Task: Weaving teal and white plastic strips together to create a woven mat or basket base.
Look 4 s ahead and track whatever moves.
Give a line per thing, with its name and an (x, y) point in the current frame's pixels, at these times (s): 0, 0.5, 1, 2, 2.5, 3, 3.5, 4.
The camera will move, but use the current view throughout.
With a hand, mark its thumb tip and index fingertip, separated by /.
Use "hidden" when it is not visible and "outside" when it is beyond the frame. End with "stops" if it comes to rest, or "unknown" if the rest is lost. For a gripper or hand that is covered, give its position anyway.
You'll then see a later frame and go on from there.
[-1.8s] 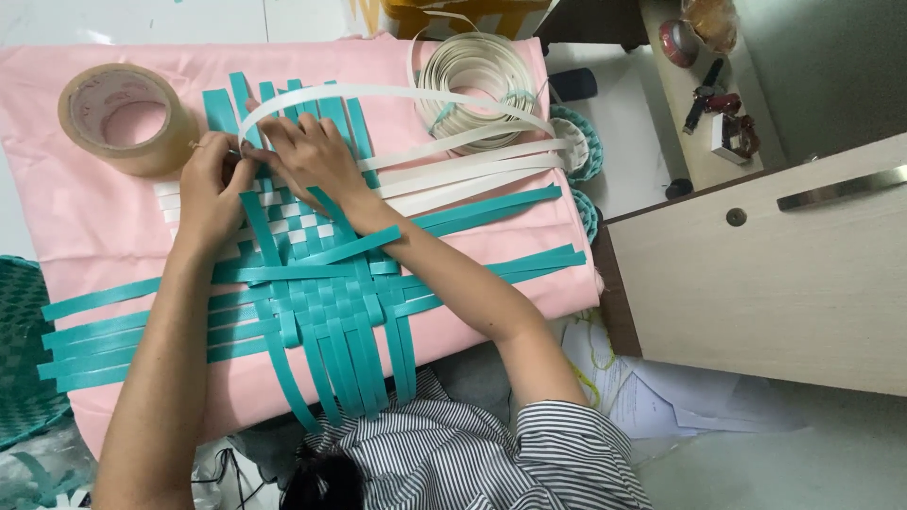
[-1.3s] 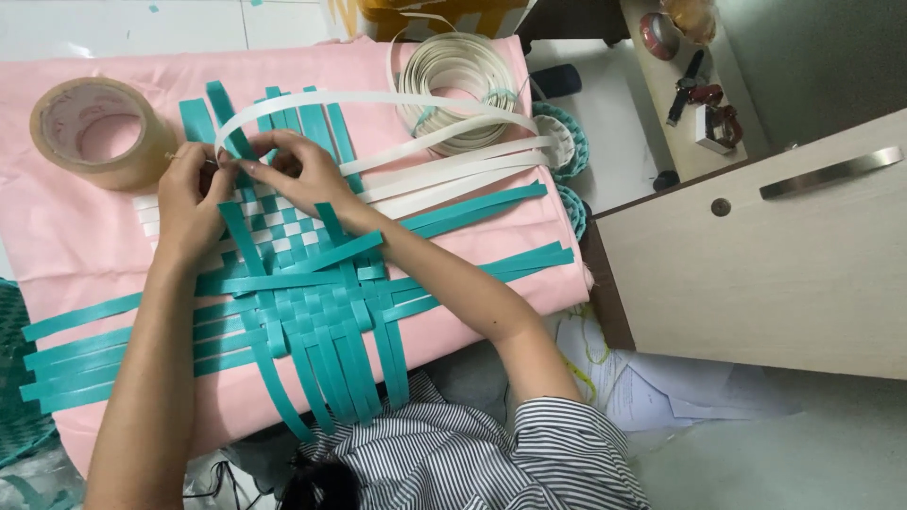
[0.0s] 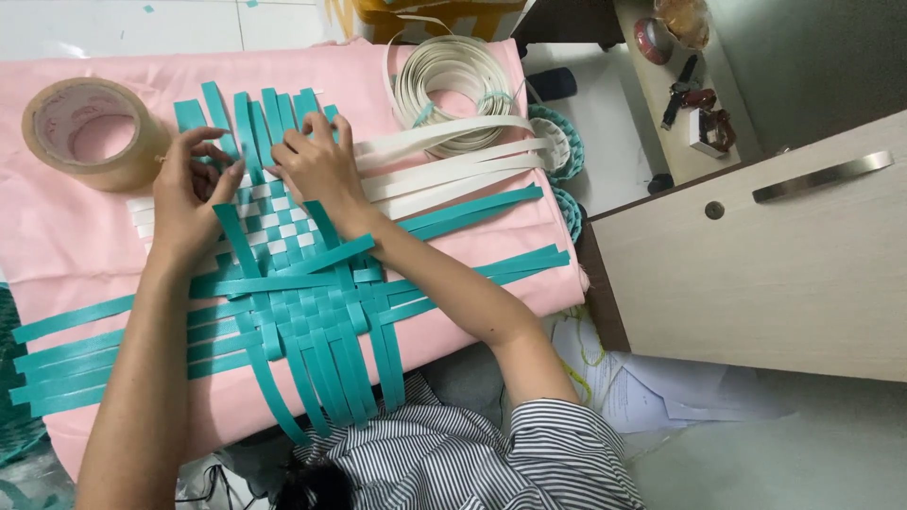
long white plastic strip: (371, 147) (327, 142) (317, 130) (341, 118) (354, 110) (398, 145) (401, 145) (375, 155)
teal plastic strip: (275, 122) (275, 122) (275, 122) (266, 103) (275, 141) (278, 130) stops
left hand: (241, 165)/(226, 136) (271, 193)/(275, 160) (273, 193)/(263, 170) (280, 193)/(256, 176) (279, 194)/(262, 153) (283, 198)/(267, 164) (285, 195)/(289, 160) (268, 187)/(276, 152)
right hand: (270, 164)/(283, 159) (327, 151)/(307, 146) (296, 150)/(278, 149) (291, 150)/(293, 93) (298, 166)/(276, 153) (316, 164)/(314, 157) (316, 167)/(314, 165) (333, 205)/(313, 168)

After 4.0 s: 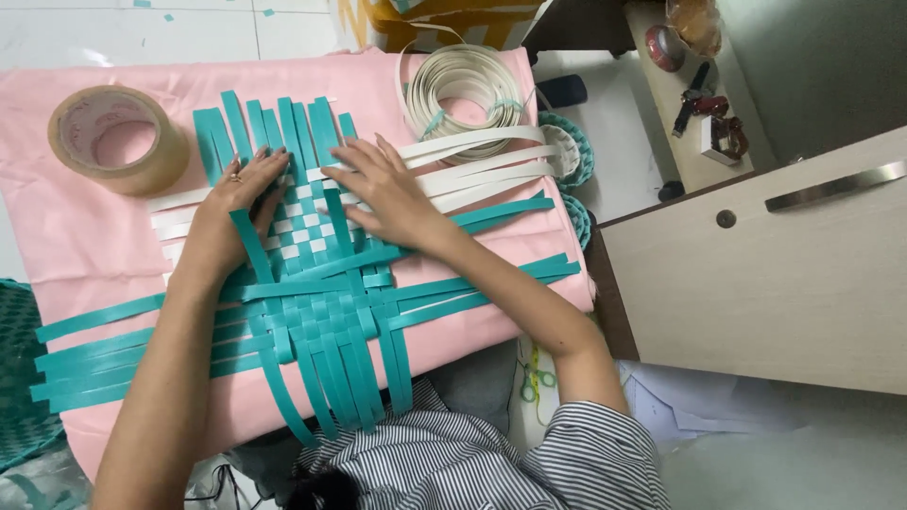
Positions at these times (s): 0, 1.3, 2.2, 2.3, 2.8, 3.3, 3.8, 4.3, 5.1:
long white plastic strip: (397, 153) (397, 153) (374, 170) (372, 171) (369, 170) (365, 171) stops
left hand: (281, 191)/(289, 158) (246, 265)/(237, 234) (238, 288)/(228, 238) (237, 289)/(232, 241) (237, 288)/(221, 237) (237, 288)/(215, 236) (244, 287)/(217, 240) (247, 278)/(202, 197) (253, 277)/(198, 210)
right hand: (344, 209)/(324, 173) (344, 233)/(350, 238) (333, 251)/(309, 213) (336, 248)/(308, 217) (338, 239)/(305, 225) (346, 242)/(359, 247) (343, 240)/(358, 245) (337, 249)/(313, 213) (337, 248)/(323, 180)

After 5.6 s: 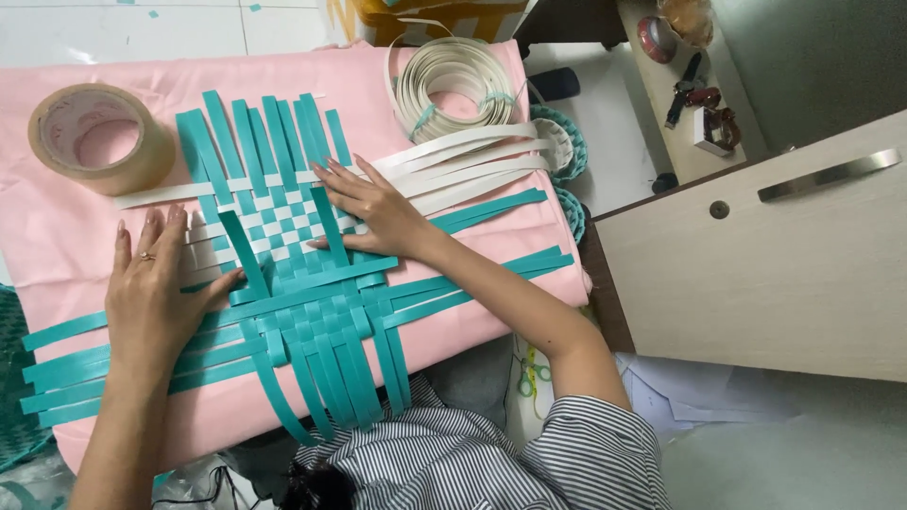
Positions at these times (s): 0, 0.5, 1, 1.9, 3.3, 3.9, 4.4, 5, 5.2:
long white plastic strip: (349, 170) (353, 171) (349, 174) (337, 173) (342, 170) (342, 170) (342, 170) (355, 165) (347, 145)
left hand: (241, 275)/(180, 211) (239, 274)/(187, 186) (234, 272)/(197, 204) (298, 203)/(315, 167) (297, 206)/(298, 156) (294, 206)/(298, 157) (293, 204)/(295, 156) (291, 205)/(300, 161) (290, 205)/(300, 162)
right hand: (330, 238)/(319, 197) (334, 237)/(316, 190) (334, 233)/(308, 185) (330, 220)/(323, 184) (339, 182)/(320, 147) (360, 172)/(372, 173) (305, 164)/(318, 145) (390, 147)/(388, 136) (369, 118)/(370, 108)

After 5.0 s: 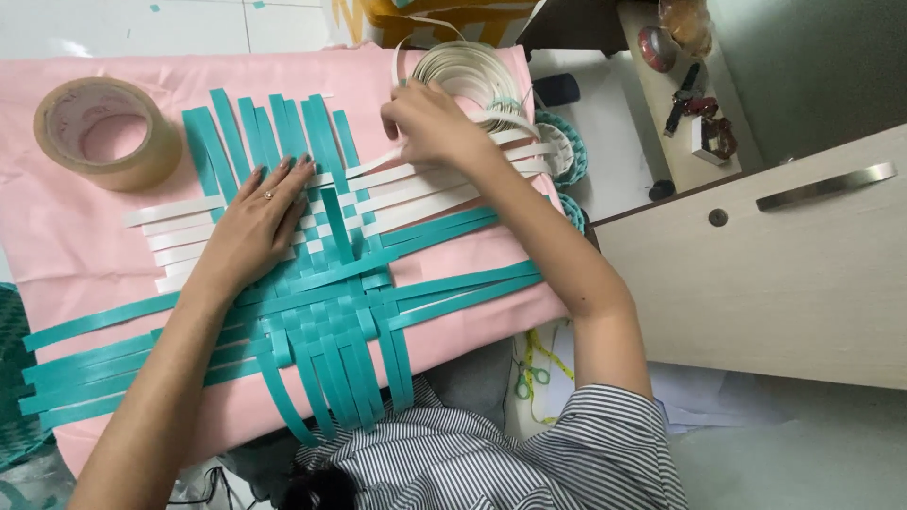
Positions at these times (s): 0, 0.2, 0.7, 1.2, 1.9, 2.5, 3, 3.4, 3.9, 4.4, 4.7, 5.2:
long white plastic strip: (366, 167) (359, 148) (370, 146) (354, 92) (378, 118) (376, 164) (365, 125) (364, 125) (366, 125) (379, 155) (376, 122) (376, 141)
teal plastic strip: (322, 132) (322, 132) (323, 133) (308, 117) (318, 128) (341, 186) (322, 118) (322, 118) (336, 120) (331, 130) stops
right hand: (400, 151)/(397, 140) (380, 121)/(381, 112) (357, 148)/(337, 122) (321, 168)/(325, 136) (322, 177)/(322, 139) (330, 193)/(306, 175) (339, 162)/(343, 148) (333, 163)/(318, 145) (319, 163)/(323, 145) (346, 193)/(323, 164) (343, 165)/(329, 149) (364, 168)/(378, 168)

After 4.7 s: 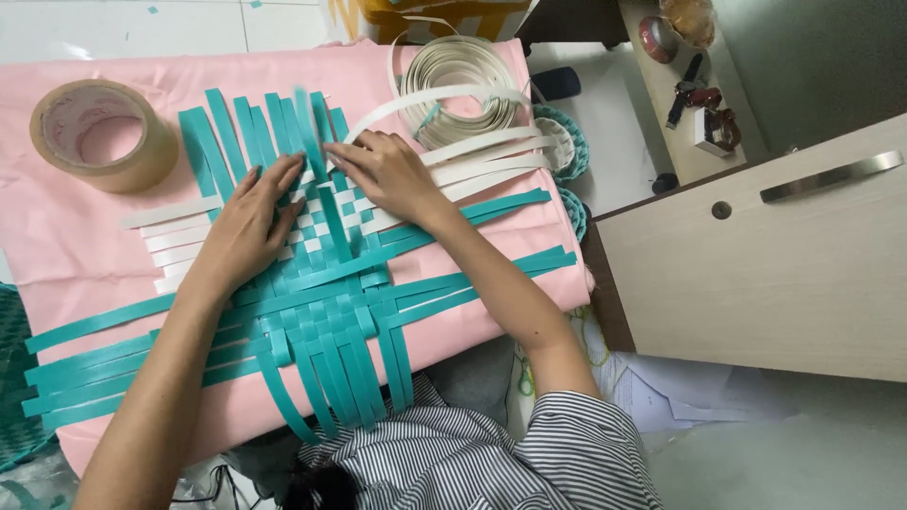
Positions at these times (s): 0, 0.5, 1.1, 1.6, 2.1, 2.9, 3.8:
long white plastic strip: (368, 119) (369, 139) (377, 132) (364, 160) (355, 169) (334, 180) (334, 180)
left hand: (303, 207)/(304, 158) (301, 208)/(300, 154) (303, 209)/(300, 156) (303, 208)/(301, 155) (288, 194)/(277, 145) (4, 228)/outside (68, 368)/(58, 365)
right hand: (337, 164)/(323, 148) (359, 166)/(373, 166) (349, 192)/(331, 157) (369, 135)/(367, 129) (352, 166)/(357, 160) (337, 174)/(362, 168) (333, 181)/(357, 175)

